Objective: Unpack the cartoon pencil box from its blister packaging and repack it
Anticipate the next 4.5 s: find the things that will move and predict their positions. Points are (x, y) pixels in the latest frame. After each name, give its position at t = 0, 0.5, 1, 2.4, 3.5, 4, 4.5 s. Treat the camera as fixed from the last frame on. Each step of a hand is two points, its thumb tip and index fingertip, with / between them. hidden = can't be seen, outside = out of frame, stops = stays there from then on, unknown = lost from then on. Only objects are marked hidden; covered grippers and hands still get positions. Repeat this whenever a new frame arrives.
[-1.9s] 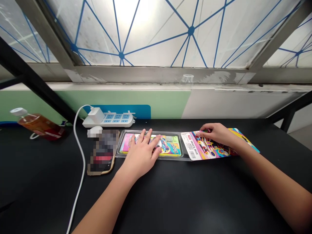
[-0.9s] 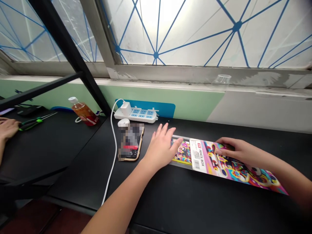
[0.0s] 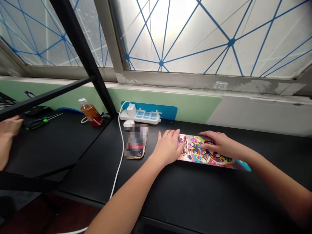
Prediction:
colorful cartoon backing card: (205, 151) (216, 151) (205, 164) (198, 153) (240, 160) (242, 162) (248, 153)
clear plastic blister tray: (197, 145) (205, 142) (193, 146) hidden (190, 148) (187, 146) (186, 140)
green cartoon pencil box: (196, 144) (204, 141) (192, 145) hidden (190, 147) (186, 145) (183, 139)
left hand: (185, 143)/(181, 131) (190, 144)/(186, 142) (194, 161)/(192, 136) (196, 164)/(193, 141) (199, 157)/(186, 135) (184, 145)/(180, 135) (179, 139)/(177, 131)
right hand: (200, 145)/(198, 137) (223, 150)/(228, 151) (213, 161)/(208, 160) (195, 165)/(192, 146) (222, 159)/(214, 155) (207, 159)/(196, 145) (248, 156)/(224, 142)

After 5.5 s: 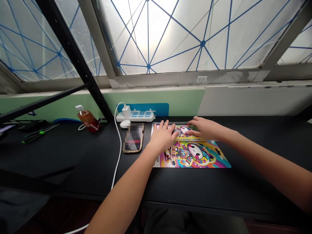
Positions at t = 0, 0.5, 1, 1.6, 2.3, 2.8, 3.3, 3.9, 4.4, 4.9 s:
green cartoon pencil box: (180, 132) (181, 131) (194, 160) (196, 159) (201, 159) (193, 157) (190, 153) (192, 154) (194, 155) (194, 155)
left hand: (178, 132)/(174, 125) (176, 129)/(172, 118) (169, 157)/(179, 150) (174, 170)/(166, 144) (174, 164)/(167, 150) (170, 161)/(163, 147) (174, 165)/(163, 139) (159, 154)/(162, 145) (165, 158)/(159, 147) (171, 165)/(156, 138)
right hand: (185, 131)/(187, 127) (185, 133)/(189, 125) (219, 160)/(210, 150) (226, 170)/(216, 152) (234, 175)/(227, 153) (220, 152)/(217, 145) (188, 146)/(187, 146) (205, 171)/(204, 164) (234, 170)/(226, 147) (222, 169)/(225, 151)

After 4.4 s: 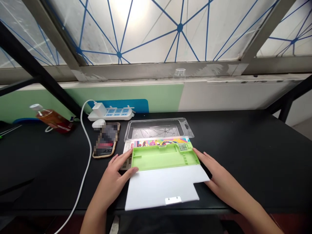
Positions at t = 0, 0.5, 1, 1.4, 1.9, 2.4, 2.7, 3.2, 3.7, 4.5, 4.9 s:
colorful cartoon backing card: (159, 143) (159, 143) (159, 143) (159, 143) (159, 155) (166, 163) (171, 178) (197, 161) (206, 149) (224, 144) (222, 145)
clear plastic blister tray: (158, 129) (158, 129) (158, 129) (158, 129) (160, 130) (153, 131) (152, 130) (152, 133) (153, 139) (152, 138) (154, 140)
green cartoon pencil box: (164, 158) (164, 159) (159, 126) (158, 129) (156, 129) (150, 130) (149, 129) (149, 132) (150, 138) (150, 137) (154, 139)
left hand: (135, 164)/(132, 150) (140, 171)/(125, 143) (142, 134)/(133, 114) (143, 135)/(137, 123) (164, 136)/(157, 123) (156, 134)/(151, 124) (156, 134)/(153, 124) (156, 132)/(154, 131) (161, 138)/(157, 130) (161, 140)/(158, 129) (168, 140)/(163, 132)
right hand: (201, 170)/(195, 150) (189, 170)/(194, 153) (184, 135)/(181, 123) (180, 138)/(176, 126) (165, 177)/(157, 152) (169, 155)/(170, 147) (168, 156)/(172, 154) (189, 140)/(198, 144) (188, 134)/(190, 140) (199, 130)/(202, 135) (195, 131)/(199, 137)

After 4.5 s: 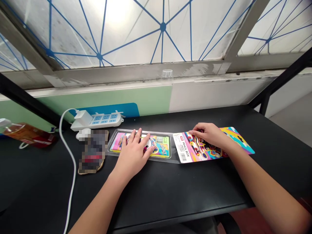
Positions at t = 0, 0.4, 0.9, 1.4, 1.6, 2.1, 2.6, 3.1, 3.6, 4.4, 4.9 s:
colorful cartoon backing card: (214, 145) (212, 146) (202, 151) (206, 152) (203, 152) (162, 153) (165, 152) (166, 154) (160, 172) (160, 176) (160, 154)
clear plastic blister tray: (143, 145) (146, 147) (151, 151) (160, 151) (158, 152) hidden hidden hidden (164, 161) (163, 162) (162, 167)
green cartoon pencil box: (141, 144) (145, 146) (151, 151) (159, 150) (157, 151) hidden hidden hidden (165, 160) (161, 160) (161, 166)
left hand: (153, 146)/(149, 134) (160, 147)/(155, 137) (169, 156)/(165, 140) (126, 130)/(132, 126) (116, 130)/(129, 123) (116, 129)/(128, 124) (133, 142)/(127, 126) (132, 136)/(123, 126) (114, 169)/(119, 166) (138, 177)/(134, 149) (132, 181)/(121, 163)
right hand: (189, 132)/(193, 136) (186, 133)/(190, 138) (181, 134)/(185, 140) (192, 143)/(191, 137) (188, 142)/(186, 132) (145, 141)/(148, 134) (189, 139)/(187, 136) (187, 145)/(188, 137) (202, 165)/(204, 162) (189, 172)/(189, 153) (190, 167)/(204, 149)

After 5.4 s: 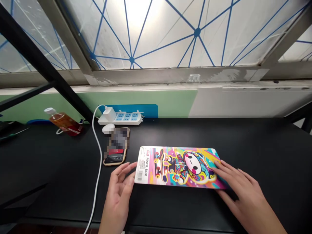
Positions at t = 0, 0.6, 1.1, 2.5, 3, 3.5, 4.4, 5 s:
colorful cartoon backing card: (179, 167) (194, 167) (205, 165) (183, 161) (177, 149) stops
clear plastic blister tray: (167, 169) (144, 167) (157, 157) (175, 138) stops
green cartoon pencil box: hidden hidden (158, 157) (172, 138) (173, 138) (172, 136) (186, 174) (184, 170)
left hand: (130, 174)/(127, 165) (142, 171)/(146, 171) (163, 168)/(164, 152) (167, 141)/(162, 130) (169, 141)/(162, 130) (160, 140)/(158, 129) (157, 185)/(149, 153) (157, 176)/(151, 157)
right hand: (217, 185)/(213, 169) (174, 204)/(166, 176) (176, 188)/(172, 163) (158, 177)/(156, 171) (184, 140)/(182, 132) (190, 137)/(188, 131) (210, 186)/(201, 166) (213, 187)/(208, 162)

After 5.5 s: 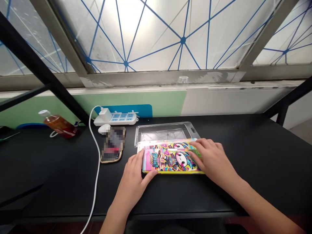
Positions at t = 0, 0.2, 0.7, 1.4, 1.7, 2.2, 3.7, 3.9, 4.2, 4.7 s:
colorful cartoon backing card: (171, 145) (171, 145) (171, 145) (171, 145) (171, 145) (171, 145) (187, 174) (189, 177) (210, 149) (211, 147)
clear plastic blister tray: (166, 133) (166, 133) (166, 133) (166, 133) (166, 133) (166, 133) (161, 134) (161, 136) (158, 141) (158, 141)
green cartoon pencil box: (174, 161) (174, 159) (172, 160) (173, 159) (174, 160) (165, 131) (158, 134) (158, 135) (156, 140) (156, 141)
left hand: (152, 168)/(145, 150) (152, 172)/(143, 148) (144, 165)/(145, 150) (142, 167)/(142, 152) (149, 175)/(141, 150) (149, 138)/(142, 127) (158, 135)/(157, 127) (159, 136)/(158, 130) (164, 139)/(160, 135) (165, 140)/(164, 132)
right hand: (189, 152)/(188, 146) (170, 155)/(171, 151) (170, 158)/(169, 153) (204, 168)/(200, 147) (203, 171)/(202, 154) (185, 136)/(183, 126) (181, 159)/(187, 156) (185, 160)/(190, 157) (200, 139)/(209, 143) (196, 134)/(197, 139)

